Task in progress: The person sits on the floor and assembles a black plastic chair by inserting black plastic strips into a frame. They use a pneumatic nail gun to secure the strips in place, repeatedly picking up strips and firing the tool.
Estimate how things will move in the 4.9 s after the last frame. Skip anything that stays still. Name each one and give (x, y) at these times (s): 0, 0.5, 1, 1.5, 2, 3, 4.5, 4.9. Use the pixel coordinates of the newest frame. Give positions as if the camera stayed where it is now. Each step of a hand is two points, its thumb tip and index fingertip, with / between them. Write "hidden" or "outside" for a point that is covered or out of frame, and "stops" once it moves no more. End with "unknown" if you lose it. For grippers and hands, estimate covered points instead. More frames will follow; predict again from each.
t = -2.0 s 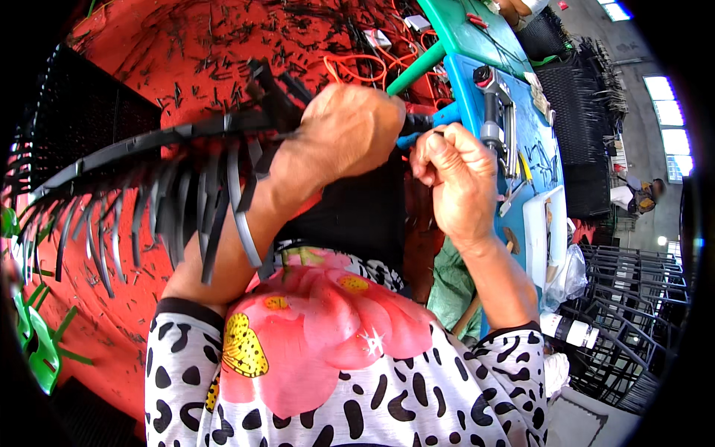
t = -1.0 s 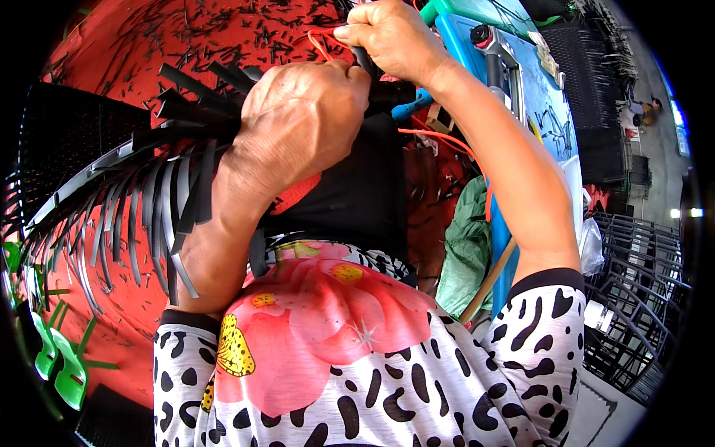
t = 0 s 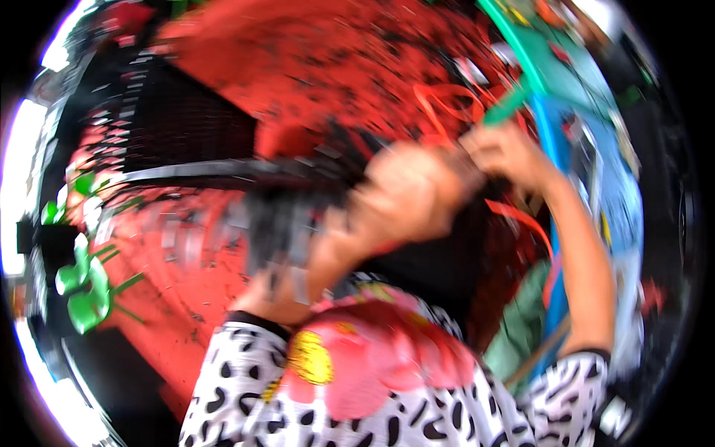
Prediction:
black woven chair panel with loose strips: (218, 171) (211, 173) (272, 164) (284, 171) (290, 175) (286, 165) (273, 173) (274, 172)
left hand: (447, 193)/(469, 174) (461, 201)/(477, 180) (443, 184)/(471, 173) (441, 196)/(473, 182) (438, 202)/(471, 187) (436, 193)/(466, 171) (456, 196)/(461, 170) (462, 195)/(455, 182)
right hand: (480, 167)/(467, 161) (479, 165)/(468, 158) (468, 171)/(454, 166) (464, 182)/(449, 179) (468, 188)/(455, 187) (466, 204)/(474, 189) (464, 184)/(464, 179) (473, 183)/(470, 174)

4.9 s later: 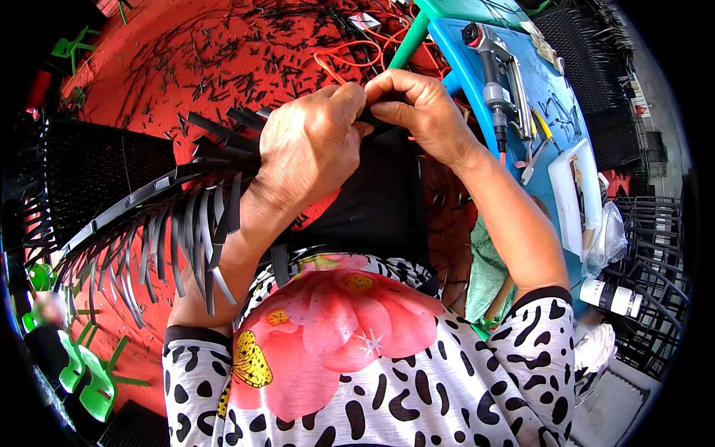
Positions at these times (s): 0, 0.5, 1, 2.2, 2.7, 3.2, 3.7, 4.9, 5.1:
black woven chair panel with loose strips: (162, 182) (158, 184) (167, 175) (130, 198) (130, 201) (148, 182) (149, 181) (169, 159) (170, 154)
left hand: (361, 127)/(346, 116) (357, 127)/(345, 111) (341, 103)/(347, 94) (355, 125)/(362, 110) (359, 130)/(353, 83) (353, 128)/(347, 84) (364, 132)/(353, 106) (361, 110)/(352, 82) (361, 109)/(348, 87)
right hand: (370, 110)/(363, 102) (364, 113)/(355, 104) (380, 100)/(367, 92) (368, 116)/(364, 120) (365, 116)/(365, 113) (379, 102)/(385, 91) (398, 102)/(401, 123) (358, 45)/(374, 69) (356, 45)/(378, 66)

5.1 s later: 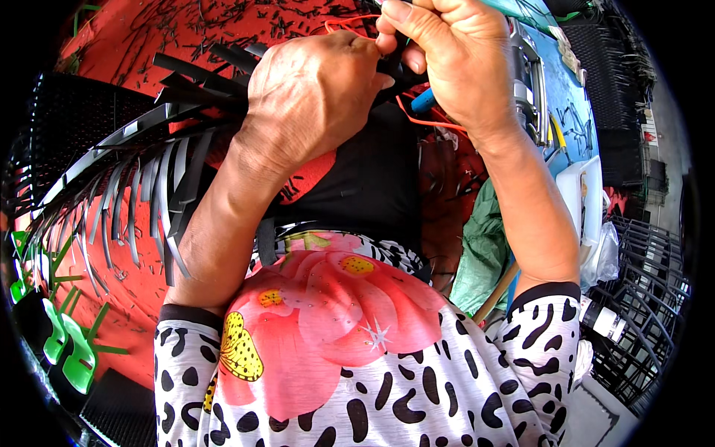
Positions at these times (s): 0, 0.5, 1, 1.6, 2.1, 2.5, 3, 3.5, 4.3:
black woven chair panel with loose strips: (145, 121) (146, 126) (141, 135) (136, 143) (130, 158) (132, 150) (129, 150) (130, 153) (122, 167)
left hand: (375, 83)/(364, 56) (375, 88)/(364, 63) (355, 86)/(385, 64) (347, 97)/(380, 75) (348, 113)/(382, 87) (349, 103)/(381, 82) (350, 103)/(385, 78) (348, 107)/(387, 82) (345, 115)/(377, 69)
right hand: (384, 8)/(407, 36) (354, 18)/(384, 28) (350, 39)/(368, 54) (381, 67)/(363, 68) (376, 92)/(358, 86) (371, 80)/(356, 76) (368, 79)/(357, 76) (376, 82)/(353, 91) (396, 68)/(386, 77)

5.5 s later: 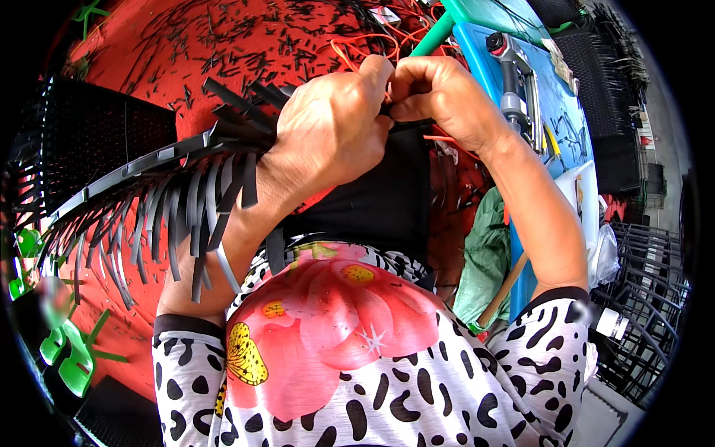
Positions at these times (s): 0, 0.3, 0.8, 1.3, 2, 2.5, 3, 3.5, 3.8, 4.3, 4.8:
black woven chair panel with loose strips: (162, 156) (175, 150) (159, 163) (144, 172) (172, 155) (167, 154) (153, 160) (149, 155) (153, 151) (159, 144) (177, 134)
gray pneumatic nail gun: (516, 84) (516, 84) (516, 84) (516, 84) (516, 84) (509, 85) (524, 81) (551, 166) (529, 179) (520, 169) (524, 161)
left hand: (375, 119)/(381, 82) (379, 122)/(385, 100) (370, 110)/(371, 97) (371, 114)/(374, 100) (371, 121)/(373, 96) (376, 123)/(375, 101) (379, 116)/(380, 102) (387, 108)/(393, 96) (387, 101)/(393, 93) (406, 100)/(401, 85) (395, 89)/(388, 85)
right hand: (391, 115)/(394, 101) (384, 113)/(382, 96) (385, 113)/(371, 93) (388, 114)/(375, 93) (385, 96)/(377, 80) (489, 72)/(509, 80) (505, 80)/(516, 81) (544, 235)/(538, 217) (515, 262)/(510, 242) (511, 246)/(501, 216) (518, 228)/(497, 193)

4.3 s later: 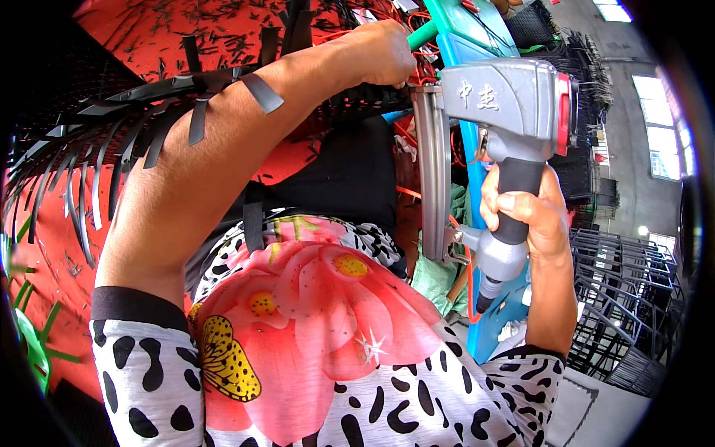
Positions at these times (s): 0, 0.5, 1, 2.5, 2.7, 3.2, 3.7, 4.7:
black woven chair panel with loose strips: (151, 92) (165, 90) (176, 90) (253, 39) (256, 40) (174, 70) (192, 58) (147, 83)
gray pneumatic nail gun: (505, 145) (508, 138) (506, 132) (489, 87) stops
left hand: (404, 87)/(398, 75) (388, 79)/(381, 75) (381, 73)/(380, 71) (373, 90)/(377, 75) (373, 87)/(378, 73) (366, 103)/(380, 77) (394, 84)/(402, 38) (378, 78)/(378, 74)
right hand: (504, 198)/(490, 180) (510, 182)/(488, 160) (509, 178)/(492, 161) (506, 109)/(516, 111) (500, 129)/(509, 137) (503, 134)/(514, 134) (497, 98)/(503, 93) (403, 94)/(408, 96)

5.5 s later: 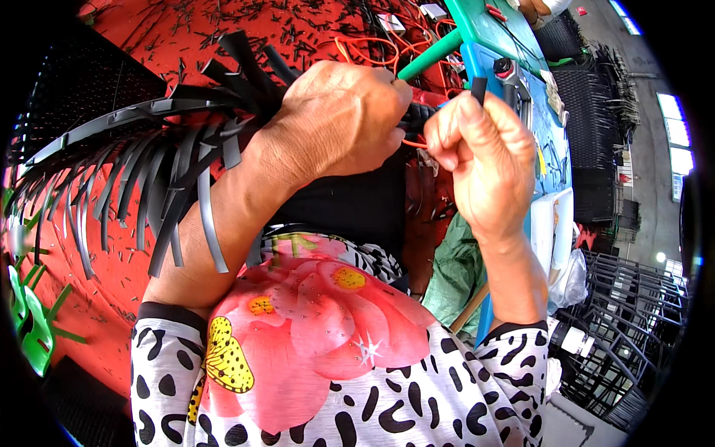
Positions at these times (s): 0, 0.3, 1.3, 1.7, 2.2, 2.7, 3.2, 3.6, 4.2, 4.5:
black woven chair panel with loose strips: (151, 110) (163, 108) (183, 104) (182, 101) (182, 100) (179, 99) (180, 100) (174, 98) (158, 111) (163, 115)
left hand: (392, 130)/(380, 105) (391, 125)/(385, 103) (377, 113)/(406, 95) (374, 115)/(402, 96) (368, 114)/(403, 95) (368, 108)/(406, 92) (370, 120)/(405, 102) (371, 117)/(401, 99) (369, 118)/(413, 58) (372, 128)/(393, 76)
right hand: (468, 96)/(453, 135) (431, 34)/(426, 71) (364, 70)/(369, 74) (395, 99)/(373, 82) (392, 90)/(381, 86) (388, 85)/(374, 77) (387, 106)/(367, 98) (416, 102)/(418, 88) (402, 130)/(416, 128) (404, 107)/(419, 98)

